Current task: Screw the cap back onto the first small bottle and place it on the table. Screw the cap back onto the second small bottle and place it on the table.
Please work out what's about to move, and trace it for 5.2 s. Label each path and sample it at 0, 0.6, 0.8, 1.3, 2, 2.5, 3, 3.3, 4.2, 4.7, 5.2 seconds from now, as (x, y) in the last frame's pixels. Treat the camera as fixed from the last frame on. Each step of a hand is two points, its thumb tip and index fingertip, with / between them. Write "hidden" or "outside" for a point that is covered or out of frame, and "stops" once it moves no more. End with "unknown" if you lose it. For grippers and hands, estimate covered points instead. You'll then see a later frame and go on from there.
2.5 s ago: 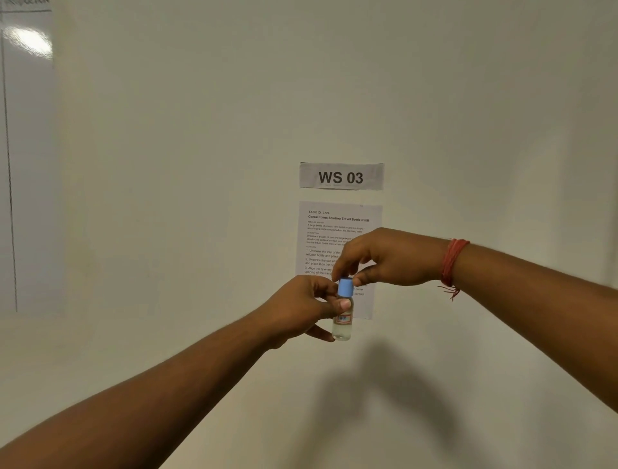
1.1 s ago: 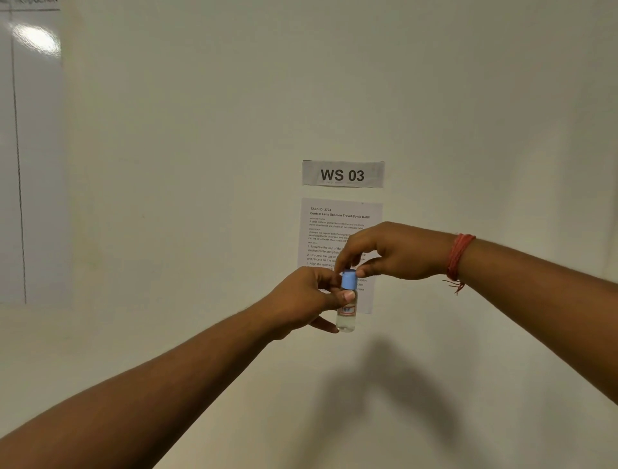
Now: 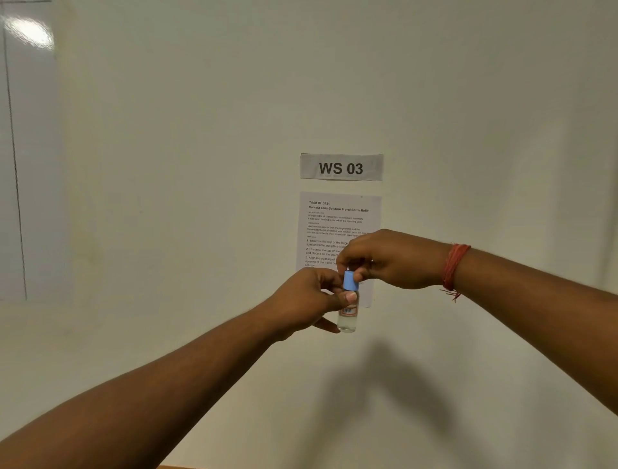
small clear bottle: (348, 312) (351, 313) (348, 320) (339, 418) outside outside outside stops
small blue cap: (351, 280) (353, 281) (351, 289) (343, 391) outside outside outside stops
left hand: (353, 295)/(353, 292) (356, 294)/(357, 288) (354, 302)/(356, 296) (343, 409)/(342, 392) outside outside outside outside outside outside outside
right hand: (352, 276)/(340, 275) (359, 272)/(347, 278) (352, 283)/(342, 282) (348, 393)/(337, 387) outside outside outside outside outside outside outside

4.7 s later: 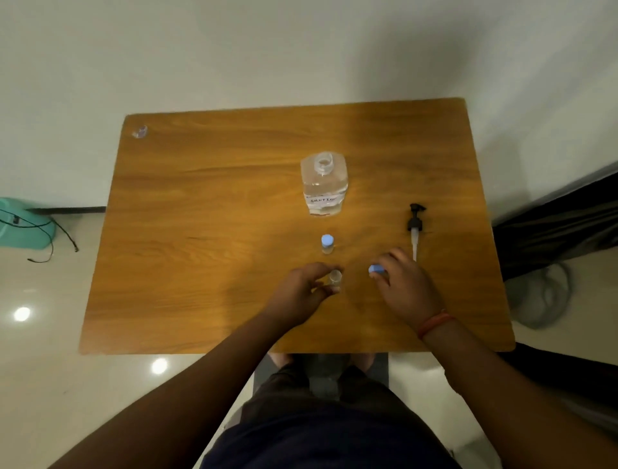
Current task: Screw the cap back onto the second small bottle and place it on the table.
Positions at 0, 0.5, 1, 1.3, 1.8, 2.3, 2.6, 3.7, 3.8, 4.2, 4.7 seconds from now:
small clear bottle: (335, 280) (333, 177) hidden hidden hidden hidden hidden hidden hidden hidden hidden
small blue cap: (376, 269) (387, 150) hidden hidden hidden hidden hidden hidden hidden hidden hidden
left hand: (336, 288)/(341, 267) (337, 174)/(349, 154) unknown
right hand: (372, 271)/(374, 266) (379, 157)/(377, 142) unknown

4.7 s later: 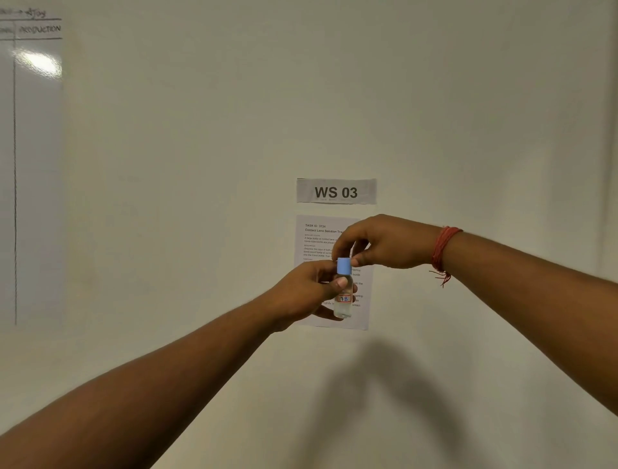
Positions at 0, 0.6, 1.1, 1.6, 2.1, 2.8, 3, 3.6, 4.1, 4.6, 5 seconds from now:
small clear bottle: (344, 297) (343, 296) (344, 298) (342, 299) (342, 301) (349, 308) (350, 313) (351, 429) outside outside outside
small blue cap: (344, 266) (343, 266) (343, 269) (342, 271) (342, 271) (351, 280) (352, 285) (352, 402) outside outside outside
left hand: (346, 280)/(352, 275) (345, 279)/(352, 272) (345, 281)/(354, 276) (345, 282)/(353, 277) (345, 284)/(351, 278) (352, 293)/(356, 270) (352, 299)/(355, 274) (352, 415)/(353, 385) outside outside outside
right hand: (350, 262)/(333, 256) (346, 260)/(330, 253) (339, 257)/(334, 254) (339, 262)/(337, 261) (345, 267)/(331, 263) (349, 275)/(341, 269) (352, 280)/(344, 276) (355, 406)/(344, 389) outside outside outside

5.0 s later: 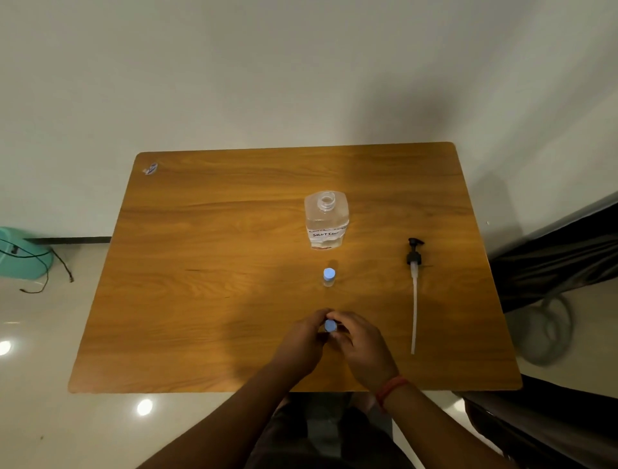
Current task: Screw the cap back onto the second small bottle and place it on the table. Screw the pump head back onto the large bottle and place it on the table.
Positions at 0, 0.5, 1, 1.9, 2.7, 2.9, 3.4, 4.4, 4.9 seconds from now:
large clear labeled solution bottle: (326, 220) (326, 220) (326, 220) (333, 210) (338, 22) outside hidden hidden hidden
black pump head with tube: (414, 261) (414, 261) (415, 253) (421, 242) outside hidden hidden hidden hidden
left hand: (327, 331)/(334, 310) (315, 332)/(316, 306) (307, 261)/(287, 231) (331, 220)/(322, 189) outside outside unknown
right hand: (333, 329)/(326, 312) (344, 326)/(341, 301) (404, 250)/(419, 249) (411, 243)/(418, 245) outside unknown

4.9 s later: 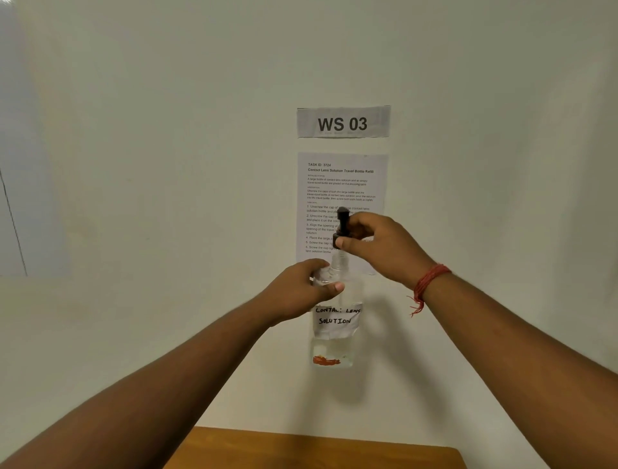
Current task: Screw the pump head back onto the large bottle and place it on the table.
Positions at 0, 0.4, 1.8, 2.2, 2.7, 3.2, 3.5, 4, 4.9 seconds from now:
large clear labeled solution bottle: (336, 315) (340, 316) (344, 318) (346, 318) (347, 317) (348, 317) (348, 317) (347, 316) (351, 306)
black pump head with tube: (341, 237) (344, 252) (346, 253) (348, 251) (349, 250) (351, 250) (350, 251) (349, 250) (353, 238)
left hand: (345, 281)/(337, 269) (347, 283)/(341, 267) (351, 285)/(341, 268) (352, 283)/(346, 271) (351, 283)/(345, 268) (353, 282)/(347, 267) (353, 283)/(348, 268) (352, 281)/(347, 267) (355, 267)/(350, 256)
right hand: (337, 240)/(338, 229) (342, 254)/(338, 244) (354, 253)/(345, 242) (344, 260)/(353, 247) (354, 256)/(351, 243) (360, 252)/(351, 239) (351, 256)/(351, 244) (355, 254)/(349, 240) (353, 240)/(349, 228)

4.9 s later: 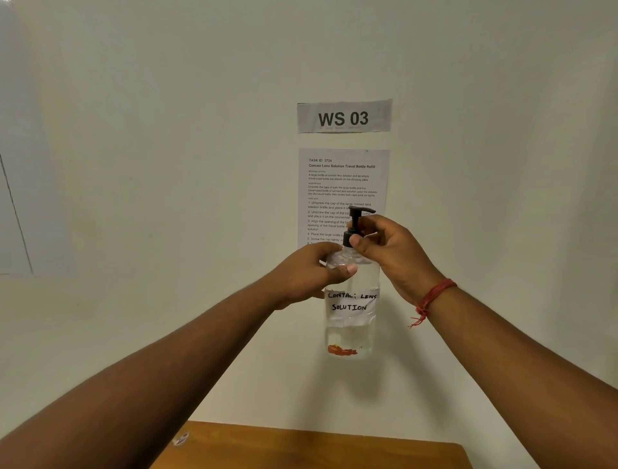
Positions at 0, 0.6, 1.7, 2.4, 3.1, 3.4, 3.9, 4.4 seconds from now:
large clear labeled solution bottle: (351, 302) (351, 299) (350, 298) (351, 302) (352, 302) (352, 305) (356, 313) (350, 350)
black pump head with tube: (353, 233) (352, 230) (351, 230) (351, 232) (351, 232) (350, 237) (354, 247) (350, 291)
left hand: (355, 263)/(350, 251) (355, 260)/(350, 249) (353, 259)/(347, 247) (354, 262)/(350, 251) (354, 262)/(352, 251) (354, 267)/(352, 257) (357, 275)/(357, 265) (353, 318)/(350, 305)
right hand: (353, 236)/(349, 223) (354, 232)/(351, 223) (360, 231)/(351, 217) (353, 233)/(346, 221) (355, 234)/(346, 225) (352, 239)/(347, 228) (351, 247)/(352, 238) (350, 294)/(348, 281)

